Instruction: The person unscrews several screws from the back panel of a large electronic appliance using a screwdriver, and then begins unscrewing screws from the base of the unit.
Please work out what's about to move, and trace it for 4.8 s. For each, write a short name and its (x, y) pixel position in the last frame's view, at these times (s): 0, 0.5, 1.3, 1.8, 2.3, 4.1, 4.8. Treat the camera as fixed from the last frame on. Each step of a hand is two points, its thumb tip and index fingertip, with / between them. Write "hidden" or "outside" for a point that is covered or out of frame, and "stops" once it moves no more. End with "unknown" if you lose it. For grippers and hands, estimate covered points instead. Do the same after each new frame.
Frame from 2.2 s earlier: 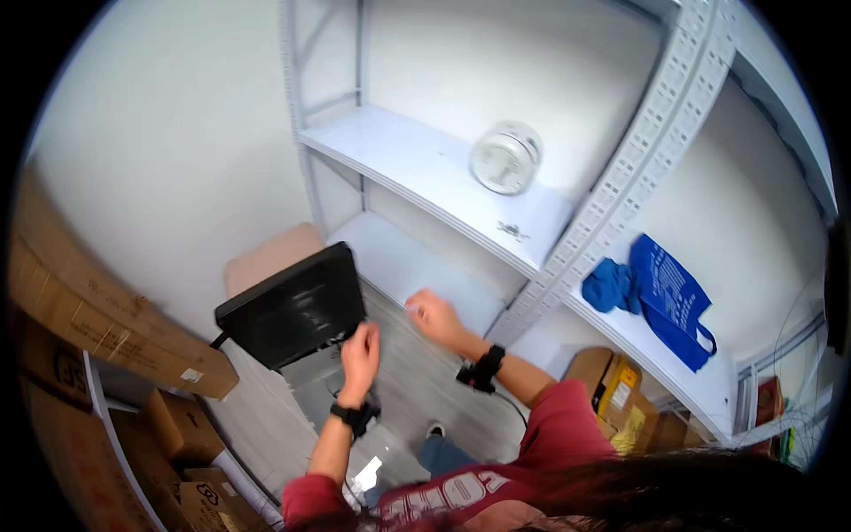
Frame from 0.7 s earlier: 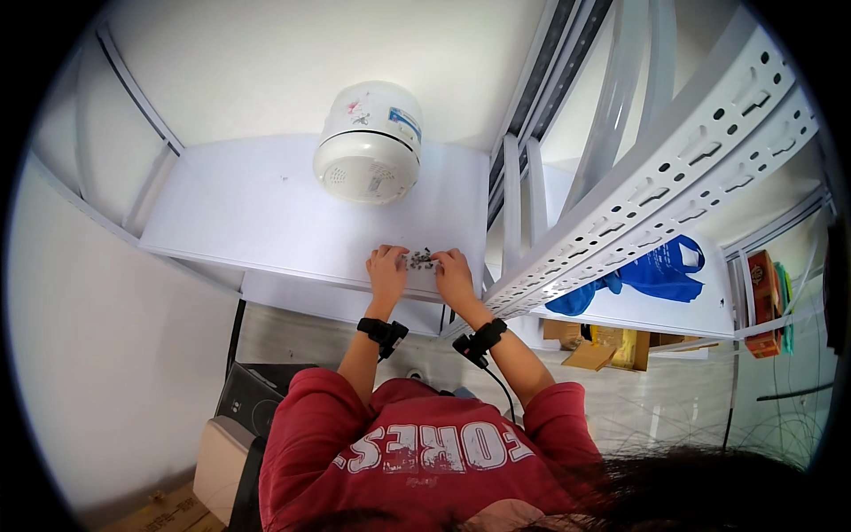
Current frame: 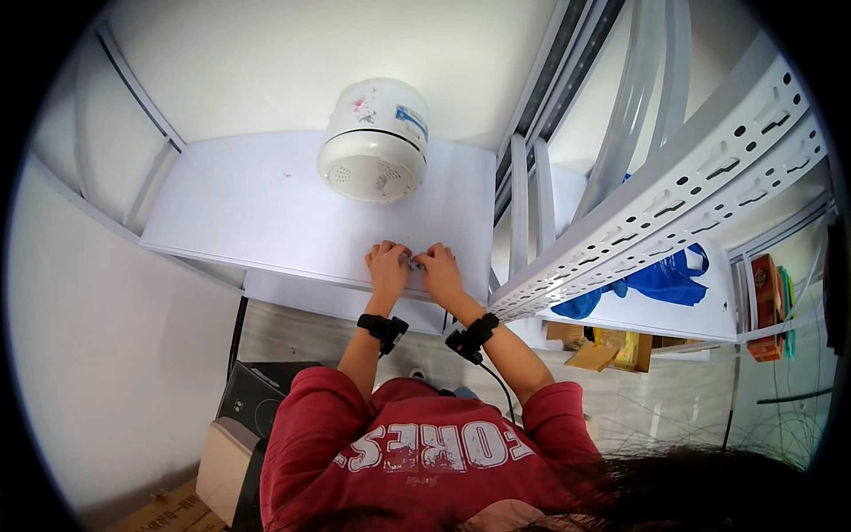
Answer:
screwdriver with stars-and-stripes handle: hidden hidden (374, 495) (374, 495) (371, 498) (340, 410) (343, 402)
left hand: (403, 259)/(407, 254) (401, 265)/(397, 267) (355, 511)/(353, 511) (375, 528)/(377, 529) (384, 493)/(387, 492) (348, 436)/(339, 435) (340, 425)/(328, 424)
right hand: (428, 267)/(417, 261) (412, 274)/(404, 266) (360, 507)/(355, 506) (381, 528)/(379, 526) (391, 483)/(393, 479) (341, 421)/(339, 413) (337, 413)/(341, 406)

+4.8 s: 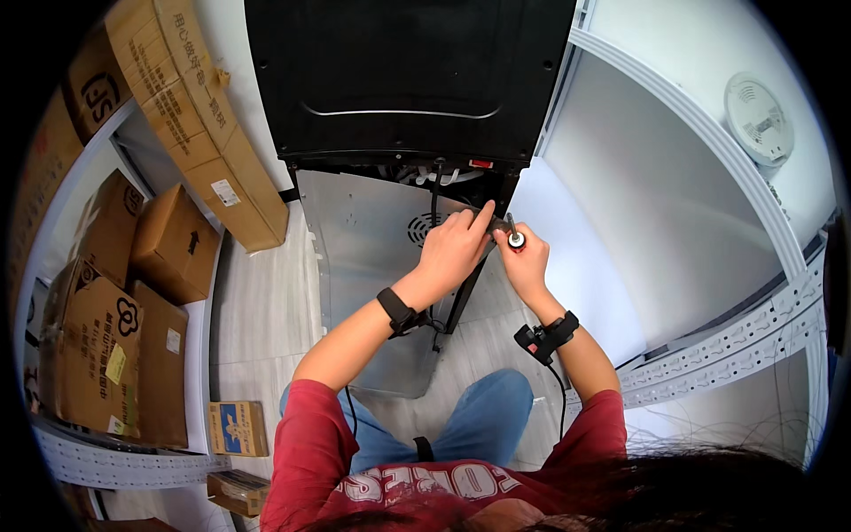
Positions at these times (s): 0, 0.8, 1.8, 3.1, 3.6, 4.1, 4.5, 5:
screwdriver with stars-and-stripes handle: (516, 238) (525, 190) (514, 209) (516, 233) (519, 262) stops
vented sheet-metal panel: (376, 269) (395, 264) stops
left hand: (484, 237)/(489, 203) (486, 243)/(481, 231) (480, 213)/(483, 203) (496, 206)/(494, 203) stops
right hand: (495, 231)/(508, 237) (504, 191)/(517, 201) (494, 208)/(505, 207) (504, 237)/(519, 232) (506, 269)/(523, 265) stops

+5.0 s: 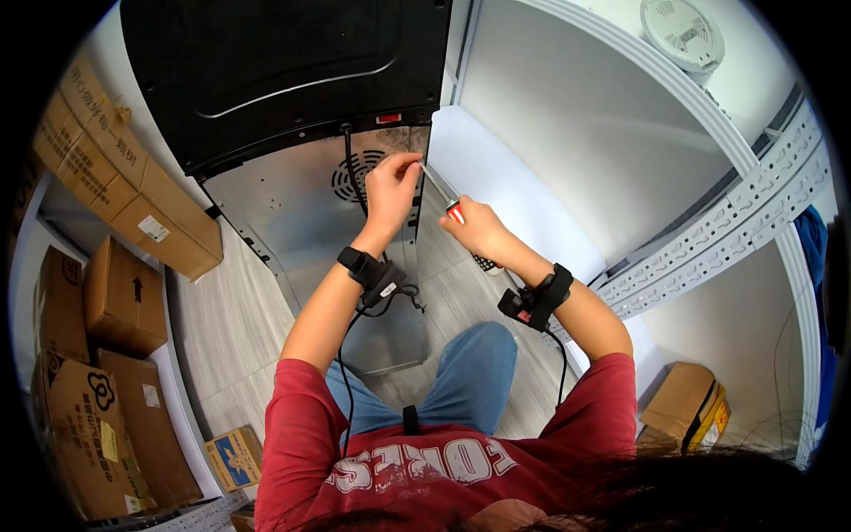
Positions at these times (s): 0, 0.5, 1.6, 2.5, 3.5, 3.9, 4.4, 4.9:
screwdriver with stars-and-stripes handle: (455, 210) (454, 210) (445, 219) (445, 217) (432, 220) (428, 216) (432, 217) (454, 206)
left hand: (415, 164)/(417, 155) (411, 165)/(419, 156) (409, 169)/(411, 157) (409, 163)/(410, 153) (413, 141)/(416, 133) (415, 141)/(418, 124) (425, 198)/(434, 178) (442, 189)/(444, 175)
right hand: (440, 221)/(461, 216) (439, 220)/(461, 218) (426, 221)/(448, 226) (425, 220)/(444, 226) (411, 218)/(425, 227) (409, 210)/(416, 227) (417, 215)/(420, 224) (467, 257)/(475, 231)

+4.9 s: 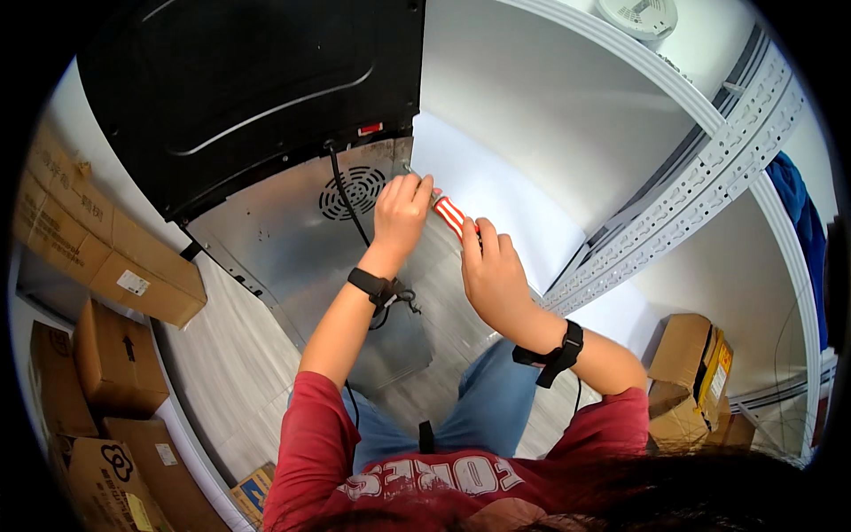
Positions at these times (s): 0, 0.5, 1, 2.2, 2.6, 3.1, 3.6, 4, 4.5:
screwdriver with stars-and-stripes handle: (444, 209) (442, 206) (435, 219) (435, 242) (426, 242) (423, 239) (411, 240) (406, 240) (402, 247)
vented sheet-metal panel: (316, 262) (316, 262) (322, 267) (341, 271) (338, 271) (334, 273) (337, 268) stops
left hand: (428, 193)/(429, 179) (426, 207)/(428, 180) (389, 162)/(395, 137) (395, 177)/(399, 158) (383, 177)/(389, 164) (377, 176)/(381, 165) (378, 173)/(381, 162) (379, 172)/(380, 161) (386, 174)/(391, 161)
right hand: (466, 256)/(471, 230) (458, 251)/(468, 219) (443, 261)/(460, 233) (439, 284)/(455, 264) (431, 285)/(447, 256) (428, 279)/(444, 245) (415, 280)/(428, 252) (406, 281)/(422, 253) (398, 286)/(415, 259)

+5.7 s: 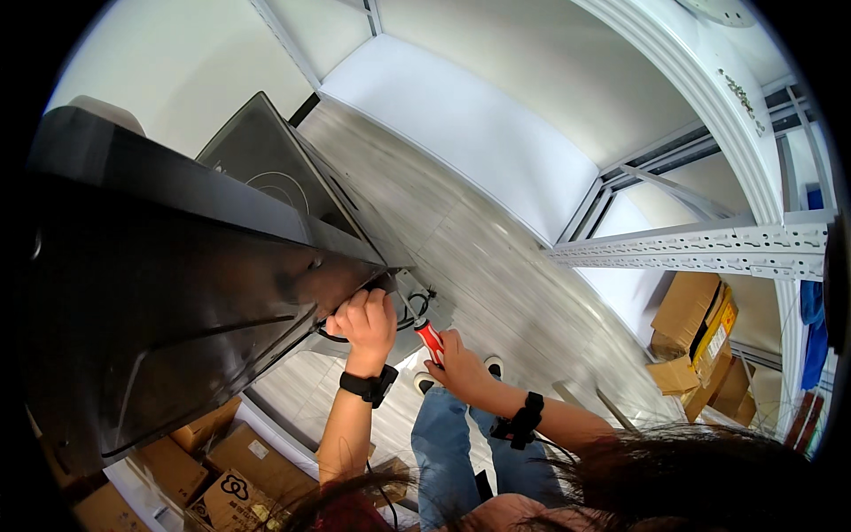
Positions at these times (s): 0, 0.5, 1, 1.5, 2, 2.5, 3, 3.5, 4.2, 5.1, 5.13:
screwdriver with stars-and-stripes handle: (425, 331) (428, 332) (428, 331) (429, 331) (439, 332) (450, 335) (440, 324) (435, 323) stops
left hand: (376, 290)/(379, 287) (372, 290)/(376, 291) (370, 292)/(375, 292) (373, 287)/(378, 285) (426, 341)/(431, 322) (433, 334)/(432, 310) (429, 314)/(441, 325) (433, 318)/(446, 328) (424, 320)/(437, 324) (429, 325)/(442, 328) (429, 325)/(441, 328)
right hand: (426, 364)/(441, 337) (430, 364)/(444, 335) (432, 365)/(444, 336) (432, 364)/(445, 338) (444, 365)/(449, 332) (451, 366)/(470, 334) (448, 365)/(466, 339) (451, 371)/(467, 339) (447, 376)/(457, 346) (451, 376)/(468, 344) (451, 376)/(467, 344)

